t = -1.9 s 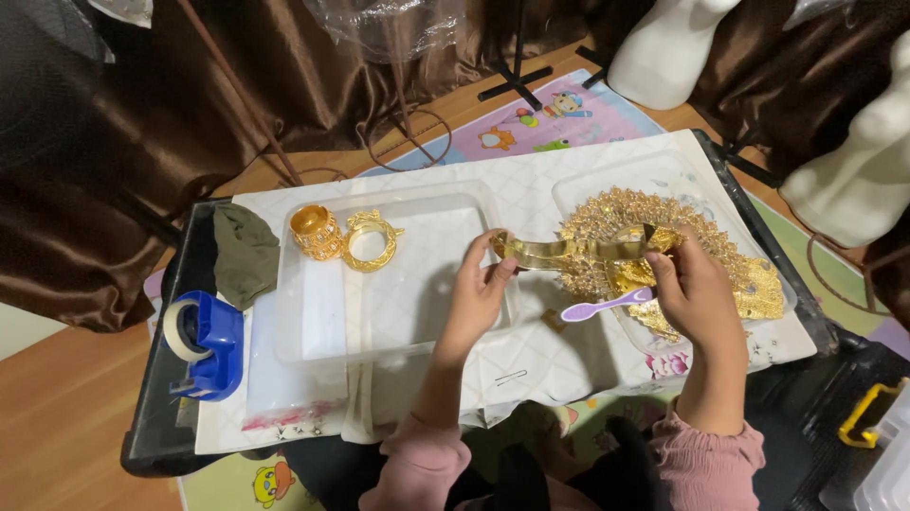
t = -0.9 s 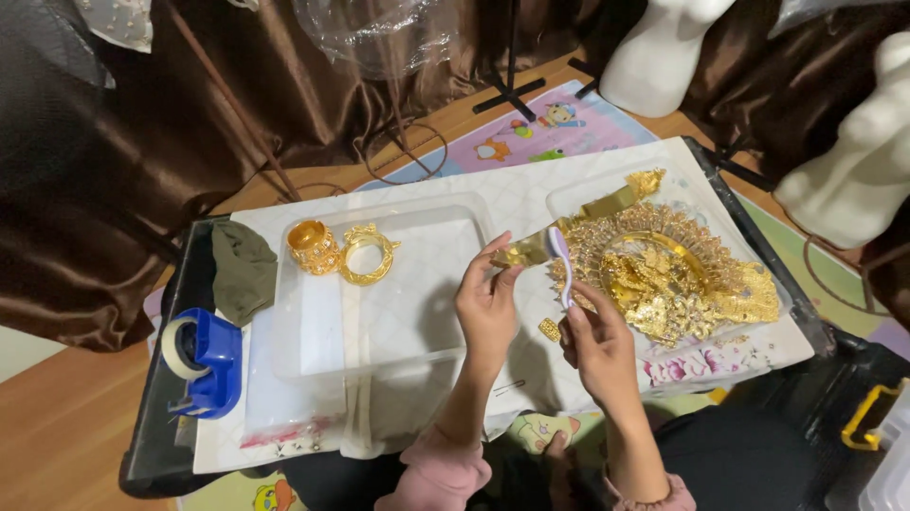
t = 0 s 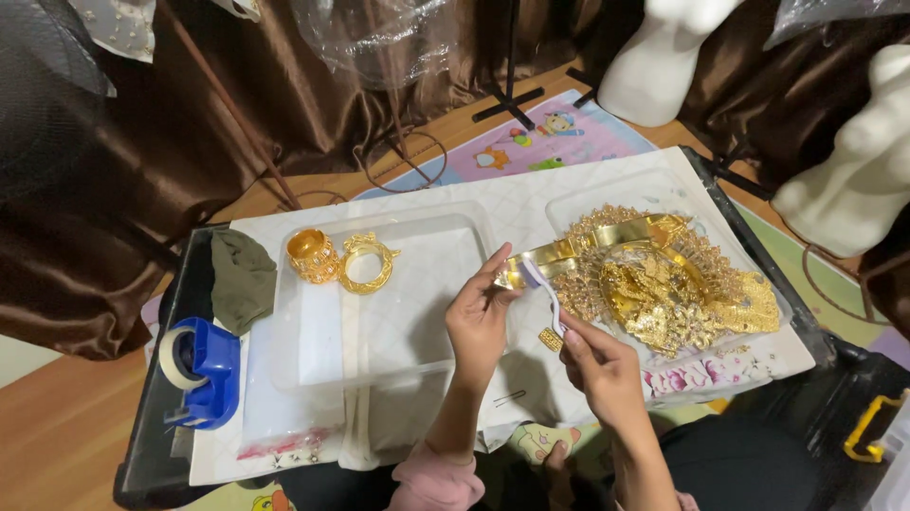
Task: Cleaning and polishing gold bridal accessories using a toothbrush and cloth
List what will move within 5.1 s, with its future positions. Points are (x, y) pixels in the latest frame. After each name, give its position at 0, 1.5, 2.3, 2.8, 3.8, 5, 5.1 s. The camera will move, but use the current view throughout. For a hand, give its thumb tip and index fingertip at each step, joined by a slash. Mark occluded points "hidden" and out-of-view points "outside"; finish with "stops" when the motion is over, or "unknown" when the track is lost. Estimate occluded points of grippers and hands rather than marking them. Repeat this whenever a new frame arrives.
gold hinged bangle: (586, 243) (587, 238) (589, 247) (583, 250) (600, 262) (603, 268) (612, 266)
purple and white toothbrush: (552, 299) (572, 302) (562, 310) (563, 312) (551, 319) (584, 293) (558, 304)
left hand: (520, 293)/(512, 280) (520, 303)/(513, 287) (525, 302)/(514, 293) (525, 303)/(514, 293) (532, 309)/(520, 301) (545, 313)/(533, 294) (546, 312)/(534, 290)
right hand: (571, 338)/(562, 314) (584, 342)/(581, 311) (577, 349)/(571, 321) (581, 353)/(575, 325) (563, 366)/(557, 336) (602, 329)/(597, 307) (573, 342)/(569, 312)

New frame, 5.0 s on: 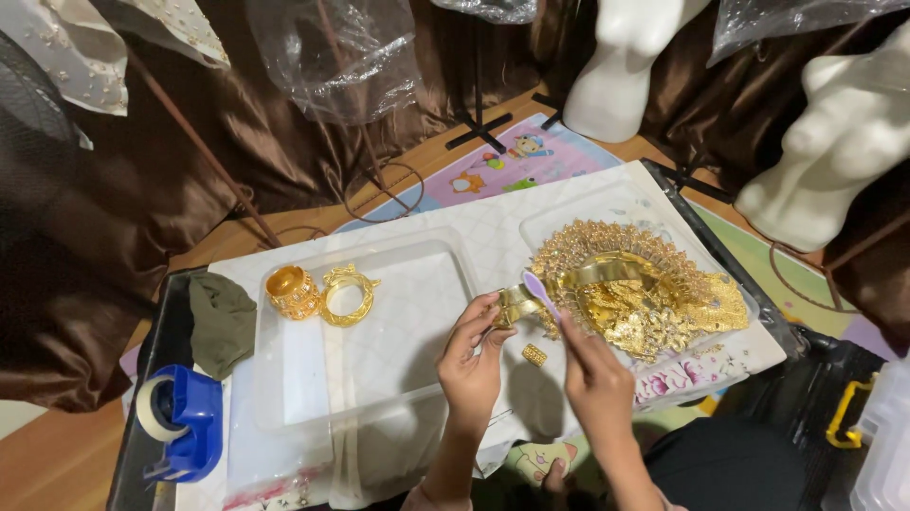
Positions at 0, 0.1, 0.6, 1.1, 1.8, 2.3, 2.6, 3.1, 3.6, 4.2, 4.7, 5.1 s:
gold hinged bangle: (560, 282) (568, 279) (556, 279) (545, 275) (545, 286) (556, 288) (558, 284) (550, 288) (557, 286) (573, 296) (568, 290) (566, 286)
purple and white toothbrush: (550, 308) (527, 320) (532, 319) (547, 317) (547, 324) (522, 349) (520, 346) (548, 327) (531, 332) (537, 348) (529, 350) (527, 338)
left hand: (511, 331)/(497, 313) (511, 330)/(497, 309) (503, 334)/(490, 319) (492, 332)/(482, 315) (501, 335)/(490, 322) (500, 338)/(487, 330) (497, 338)/(484, 331) (503, 340)/(492, 331) (506, 338)/(496, 326) stops
right hand: (571, 341)/(564, 320) (545, 357)/(537, 327) (553, 361)/(544, 331) (566, 354)/(562, 331) (556, 360)/(556, 343) (537, 389)/(525, 360) (531, 390)/(527, 358) (565, 363)/(558, 335) (552, 383)/(541, 339) (548, 386)/(544, 358) (542, 397)/(539, 365) (545, 384)/(537, 346)

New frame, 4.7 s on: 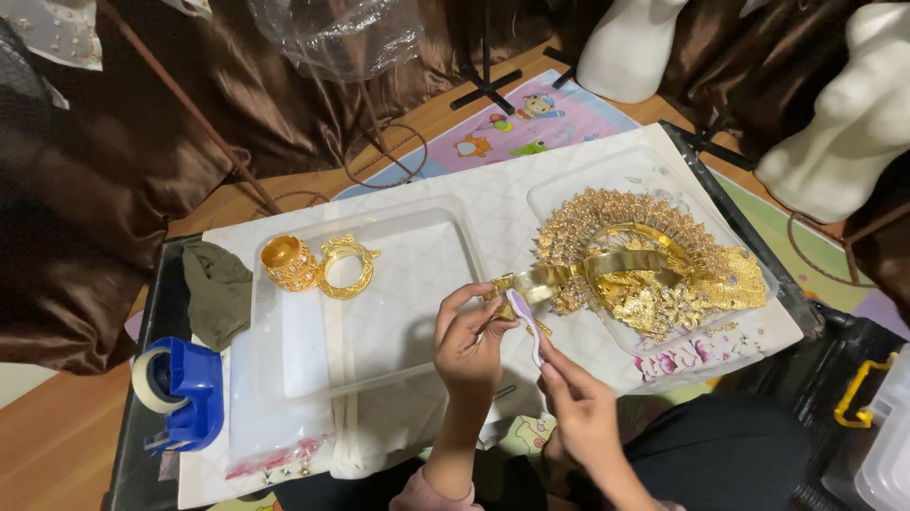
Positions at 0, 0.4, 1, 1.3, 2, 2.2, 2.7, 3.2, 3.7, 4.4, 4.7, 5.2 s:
gold hinged bangle: (577, 270) (575, 266) (557, 280) (553, 273) (541, 276) (523, 265) (521, 267) (526, 272) (540, 273) (539, 277) (547, 278) (552, 269)
purple and white toothbrush: (533, 329) (531, 317) (577, 301) (571, 296) (571, 295) (581, 289) (546, 291) (558, 286) (593, 287) (593, 305) (556, 312) (559, 318)
left hand: (509, 315)/(500, 311) (517, 318)/(505, 308) (493, 313)/(483, 295) (492, 316)/(480, 299) (487, 326)/(473, 312) (476, 323)/(467, 313) (482, 325)/(467, 316) (483, 325)/(469, 313) (493, 319)/(477, 305) (481, 314)/(461, 299) stops
right hand: (545, 377)/(543, 345) (549, 364)/(542, 326) (586, 351)/(585, 318) (581, 345)/(577, 307) (578, 341)/(577, 304) (591, 334)/(589, 301) (562, 342)/(556, 298) (567, 324)/(564, 293) (609, 322)/(604, 298) (602, 335)/(602, 308) (560, 352)/(560, 319) (553, 358)/(564, 328)

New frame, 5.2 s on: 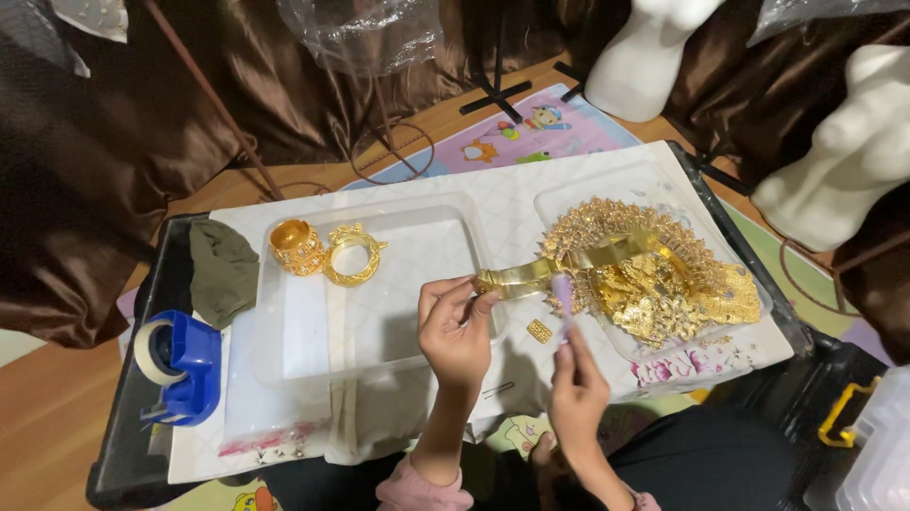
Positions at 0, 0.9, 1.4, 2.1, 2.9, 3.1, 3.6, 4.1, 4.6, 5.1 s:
gold hinged bangle: (566, 264) (544, 250) (546, 256) (552, 251) (550, 255) (553, 246) (538, 238) (530, 230) (569, 216) (576, 218)
purple and white toothbrush: (566, 315) (557, 313) (583, 304) (558, 312) (555, 315) (589, 293) (529, 296) (552, 269) (555, 278) (595, 277)
left hand: (493, 298)/(476, 283) (482, 292)/(474, 287) (480, 292)/(475, 290) (490, 296)/(484, 292) (491, 290)/(484, 291) (493, 282)/(487, 282) (484, 267)/(475, 270) (474, 256)/(469, 259) (509, 234)/(502, 236) (510, 239)/(504, 242)
right hand: (558, 354)/(569, 326) (555, 333)/(556, 315) (579, 325)/(583, 305) (561, 345)/(565, 319) (558, 343)/(561, 317) (589, 323)/(595, 297) (542, 328)/(538, 302) (556, 297)/(553, 276) (565, 302)/(560, 280) (593, 303)/(591, 286)

